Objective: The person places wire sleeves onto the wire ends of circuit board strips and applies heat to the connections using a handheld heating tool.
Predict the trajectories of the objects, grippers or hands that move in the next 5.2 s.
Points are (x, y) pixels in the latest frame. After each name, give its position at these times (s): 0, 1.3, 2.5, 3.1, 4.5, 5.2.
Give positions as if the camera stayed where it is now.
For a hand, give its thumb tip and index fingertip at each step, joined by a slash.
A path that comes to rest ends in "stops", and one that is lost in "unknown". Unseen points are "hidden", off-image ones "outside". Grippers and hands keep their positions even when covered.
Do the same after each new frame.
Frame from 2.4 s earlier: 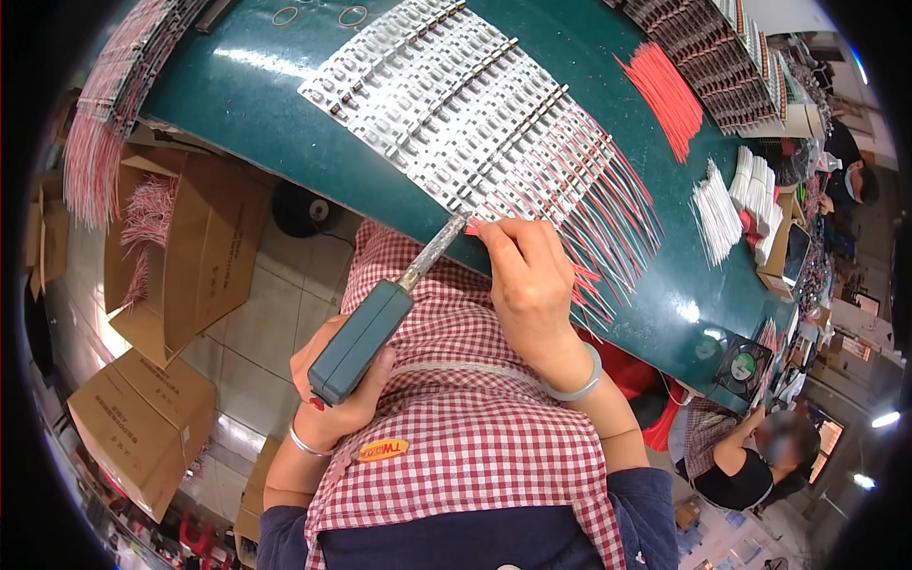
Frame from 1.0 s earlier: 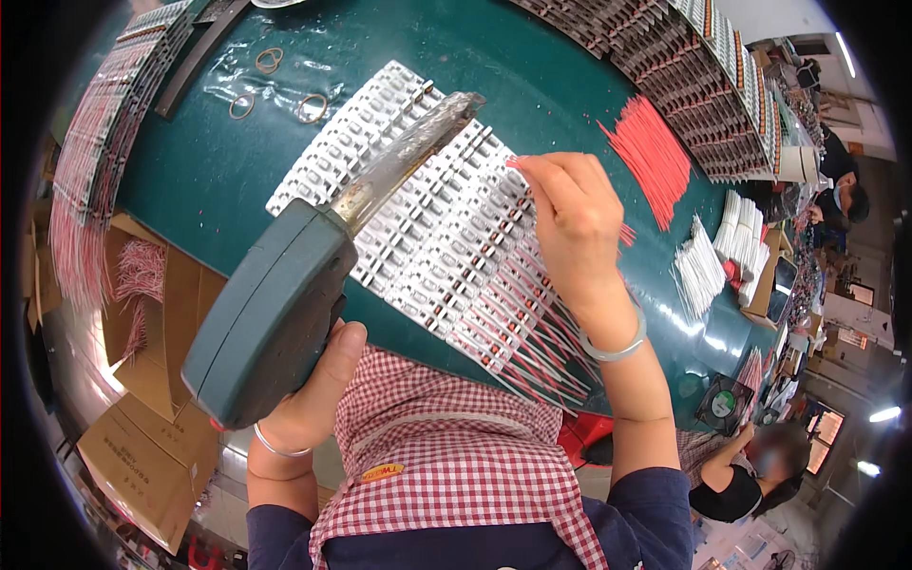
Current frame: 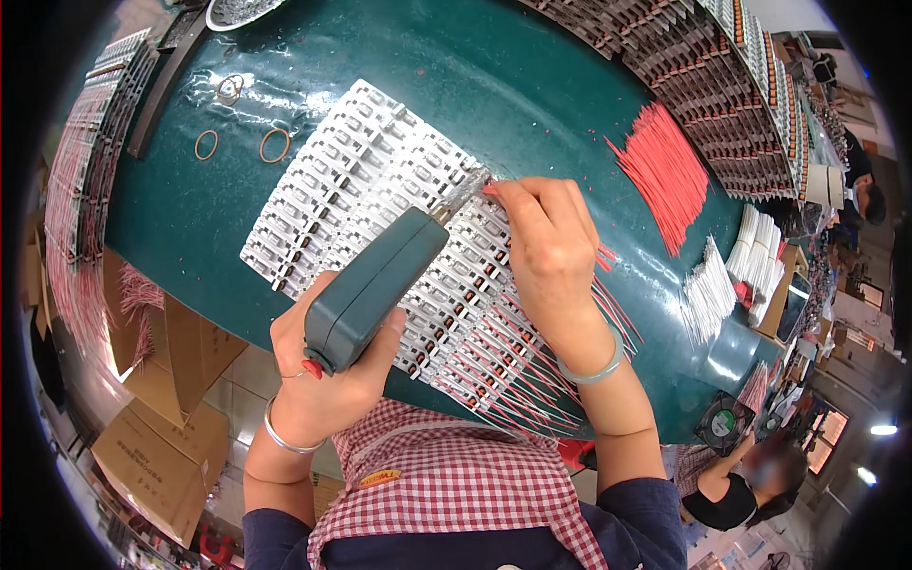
dark green soldering gun: (385, 274) (373, 295) (355, 309) (373, 313) (358, 325) (358, 325)
small bunch of red wires: hidden (481, 201) (472, 216) (473, 215) (463, 219) (466, 219)
left hand: (394, 316)/(383, 294) (396, 345)/(377, 319) (369, 359)/(354, 316) (386, 356)/(377, 335) (377, 365)/(370, 349) (378, 365)/(369, 347)

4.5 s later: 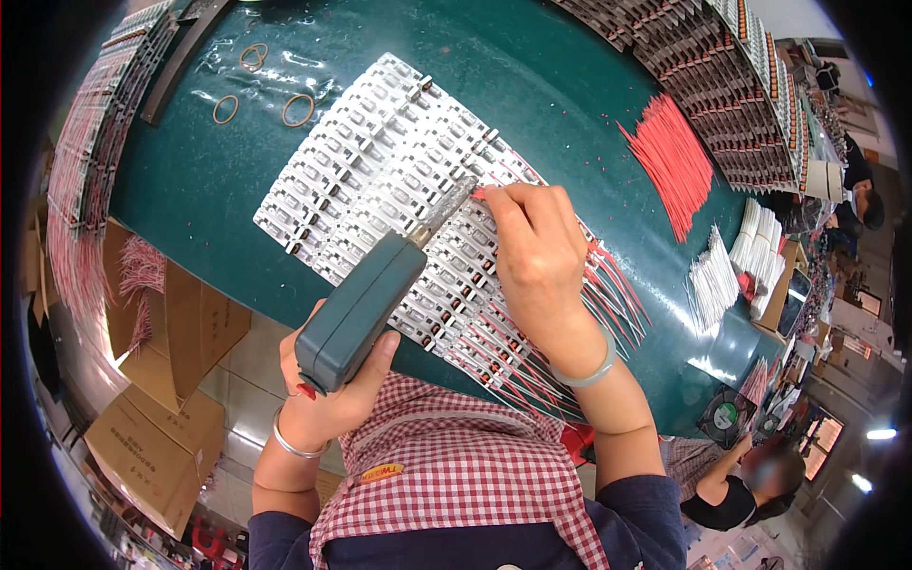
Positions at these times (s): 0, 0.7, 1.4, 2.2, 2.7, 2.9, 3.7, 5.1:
dark green soldering gun: (372, 296) (371, 297) (358, 306) (354, 313) (351, 319) (355, 319) (340, 328) (340, 335)
small bunch of red wires: (480, 194) (483, 194) (473, 207) (470, 207) (463, 219) (462, 218) (463, 217) (454, 228)
left hand: (389, 338)/(383, 321) (391, 338)/(382, 319) (384, 345)/(370, 321) (379, 353)/(370, 333) (373, 358)/(361, 331) (374, 358)/(363, 334) (369, 365)/(356, 346) (366, 371)/(353, 349)
right hand: (503, 224)/(497, 192) (501, 222)/(496, 193) (497, 236)/(491, 204) (497, 235)/(487, 206) (489, 246)/(482, 215) (488, 246)/(481, 213) (484, 241)/(481, 213) (475, 253)/(470, 228)

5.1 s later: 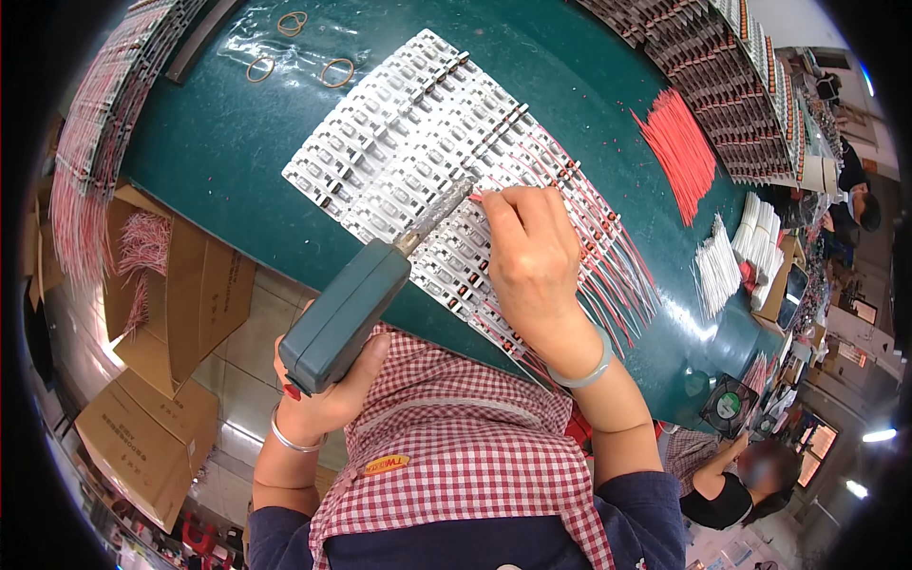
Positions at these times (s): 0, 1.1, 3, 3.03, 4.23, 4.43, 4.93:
dark green soldering gun: (358, 301) (366, 309) (337, 325) (338, 325) (337, 332) (341, 334) (350, 338)
small bunch of red wires: (477, 198) (472, 207) (462, 225) (460, 226) stops
left hand: (383, 338)/(371, 315) (381, 346)/(372, 324) (367, 363)/(352, 343) (367, 363)/(352, 343) (364, 369)/(348, 344) (365, 368)/(350, 344) (369, 371)/(357, 350)
right hand: (496, 223)/(494, 197) (492, 233)/(486, 205) (484, 246)/(476, 224) (482, 249)/(473, 226) (477, 244)/(470, 226) stops

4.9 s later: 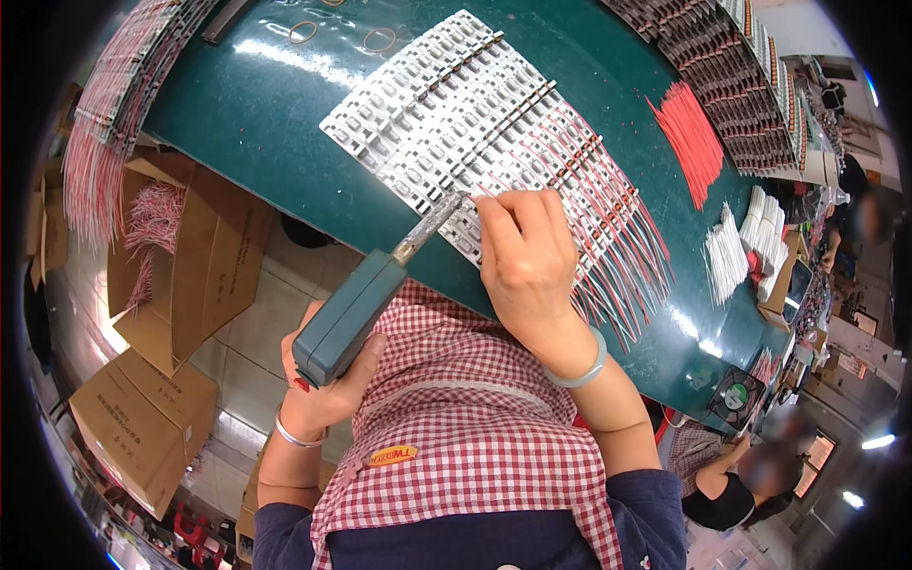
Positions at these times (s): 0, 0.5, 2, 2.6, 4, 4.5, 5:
dark green soldering gun: (362, 305) (323, 298) (334, 206) (310, 257) (399, 340) (378, 348) (385, 352)
single red wire: hidden hidden hidden (637, 160) (534, 266) (531, 266) (521, 269)
left hand: (379, 341)/(369, 318) (367, 346)/(348, 303) (379, 245)/(347, 190) (367, 304)/(329, 240) (411, 371)/(400, 349) (402, 378)/(389, 356) (400, 382)/(390, 359)
right hand: (492, 216)/(486, 201) (492, 213)/(491, 202) (669, 135)/(671, 136) (653, 175)/(650, 168) (543, 279)/(547, 269) (542, 278)/(546, 268) (530, 279)/(532, 269)

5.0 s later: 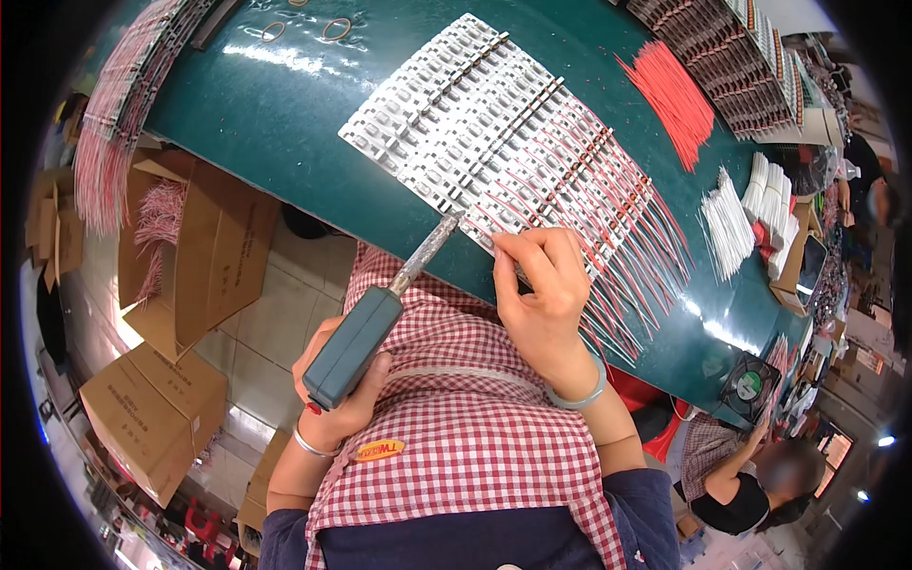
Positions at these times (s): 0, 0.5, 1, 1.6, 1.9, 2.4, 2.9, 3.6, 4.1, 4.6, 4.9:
dark green soldering gun: (365, 332) (367, 333) (341, 329) (323, 296) (324, 295) (333, 292) (333, 284) (315, 284) (331, 322) (368, 333) (373, 331)
small bunch of white wires: hidden hidden hidden (721, 220) (721, 220) (717, 219) (706, 213) (674, 183) (470, 237) stops
left hand: (380, 364)/(369, 340) (381, 364)/(369, 341) (369, 360)/(358, 331) (351, 326)/(335, 290) (359, 325)/(342, 289) (361, 322)/(349, 290) (364, 315)/(353, 285) (355, 328)/(319, 275) (365, 361)/(340, 322) (381, 360)/(371, 340) (383, 353)/(373, 338)
right hand: (506, 252)/(504, 238) (504, 252)/(501, 238) (521, 249)/(525, 240) (704, 225)/(708, 220) (706, 223)/(710, 219) (707, 224)/(710, 219) (722, 228)/(717, 221) (684, 202)/(678, 189) (496, 250)/(484, 227) stops

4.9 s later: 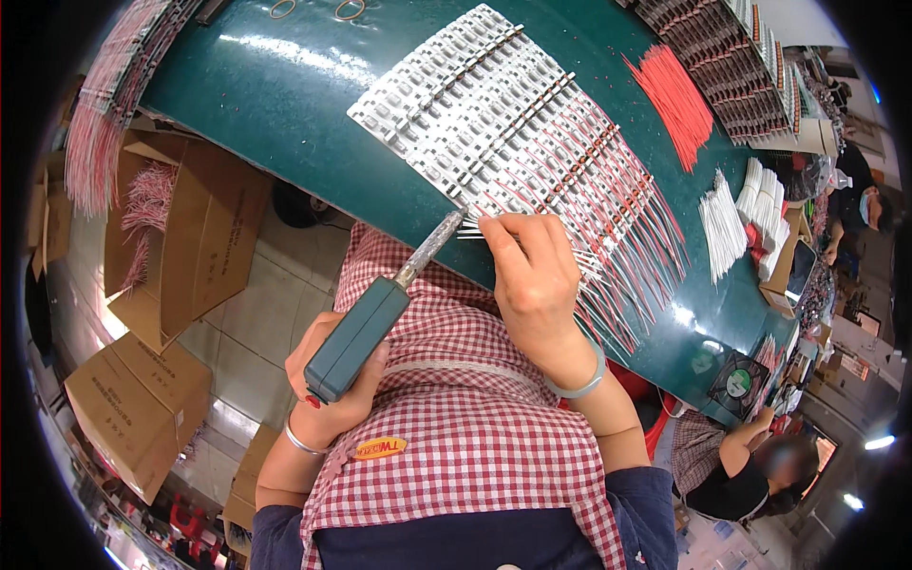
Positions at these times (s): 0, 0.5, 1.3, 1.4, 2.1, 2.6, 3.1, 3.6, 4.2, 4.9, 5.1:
dark green soldering gun: (369, 323) (350, 332) (361, 328) (363, 328) (351, 336) (368, 324) (381, 321) (373, 325) (379, 314) (383, 318) (373, 322)
small bunch of white wires: (475, 231) (478, 230) (479, 222) (479, 222) (476, 220) (491, 211) (490, 210) (491, 210) (502, 200) stops
left hand: (379, 346)/(370, 331) (371, 358)/(360, 332) (380, 348)/(367, 327) (380, 346)/(368, 326) (372, 353)/(363, 333) (382, 342)/(376, 321) (390, 340)/(381, 316) (386, 339)/(379, 321) (389, 330)/(385, 308) (395, 333)/(387, 311) (387, 335)/(383, 314)
right hand: (502, 241)/(489, 219) (501, 250)/(496, 220) (504, 244)/(495, 210) (504, 244)/(495, 210) (500, 242)/(493, 209) (512, 234)/(508, 203) (511, 238)/(508, 203) (511, 237)/(508, 202) (523, 218)/(518, 195) (519, 224)/(517, 193) (519, 227)/(517, 193)

